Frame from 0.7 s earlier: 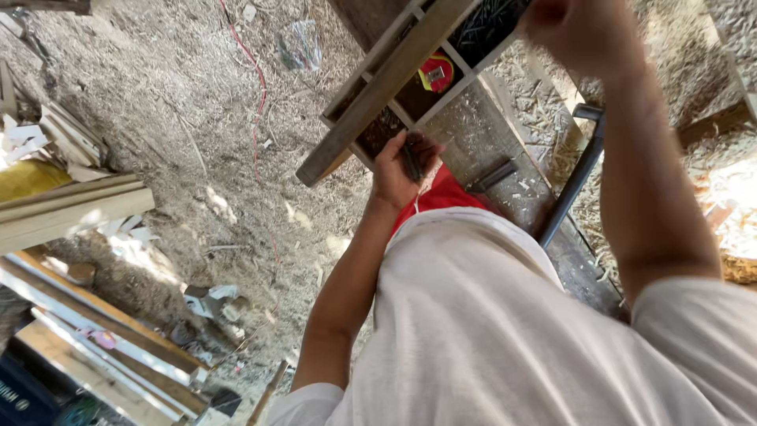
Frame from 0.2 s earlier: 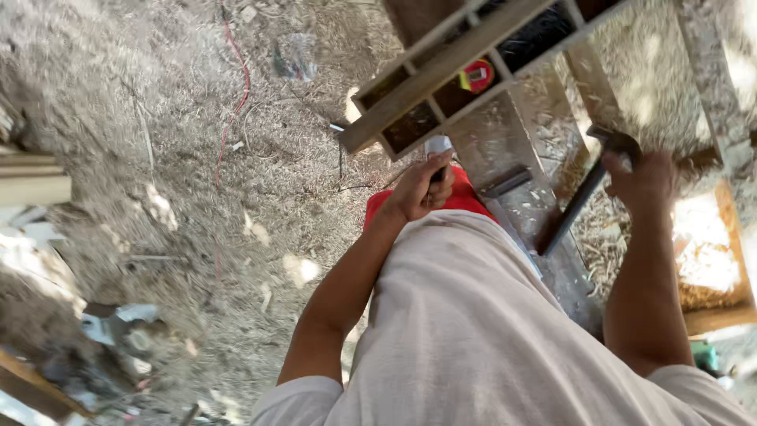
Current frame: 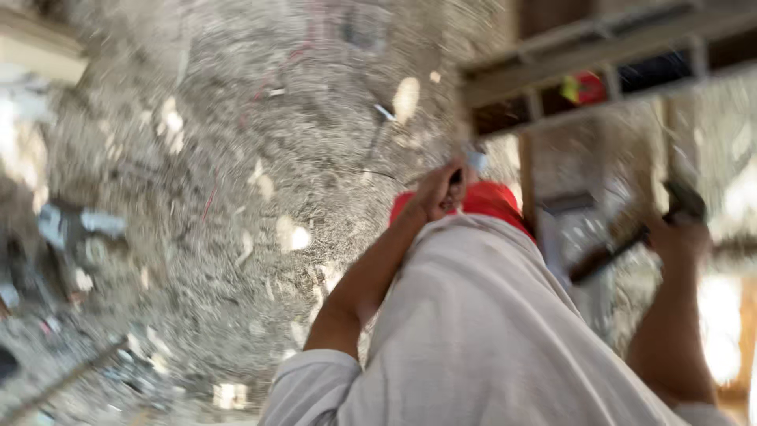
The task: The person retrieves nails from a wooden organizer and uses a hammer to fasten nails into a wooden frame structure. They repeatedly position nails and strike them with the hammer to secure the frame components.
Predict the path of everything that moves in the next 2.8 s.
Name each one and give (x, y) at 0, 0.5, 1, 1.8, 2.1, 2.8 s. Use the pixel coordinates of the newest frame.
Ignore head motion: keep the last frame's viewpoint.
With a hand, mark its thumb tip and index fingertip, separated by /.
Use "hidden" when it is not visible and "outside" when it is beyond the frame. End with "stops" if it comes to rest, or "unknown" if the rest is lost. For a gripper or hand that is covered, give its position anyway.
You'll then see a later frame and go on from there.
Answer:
claw hammer with dark handle: (633, 238) (422, 305) (227, 367) (137, 405) (111, 421) (73, 407)
bunch of dark nails: (455, 179) (311, 265) (250, 332) (170, 422) outside outside
left hand: (459, 159)/(453, 182) (292, 256)/(306, 265) (238, 356)/(250, 345) (156, 424)/(162, 413) outside outside
right hand: (642, 215)/(654, 240) (338, 202)/(355, 192) (247, 358)/(247, 341) (156, 403)/(160, 391) (133, 411)/(132, 399) (105, 390)/(102, 381)

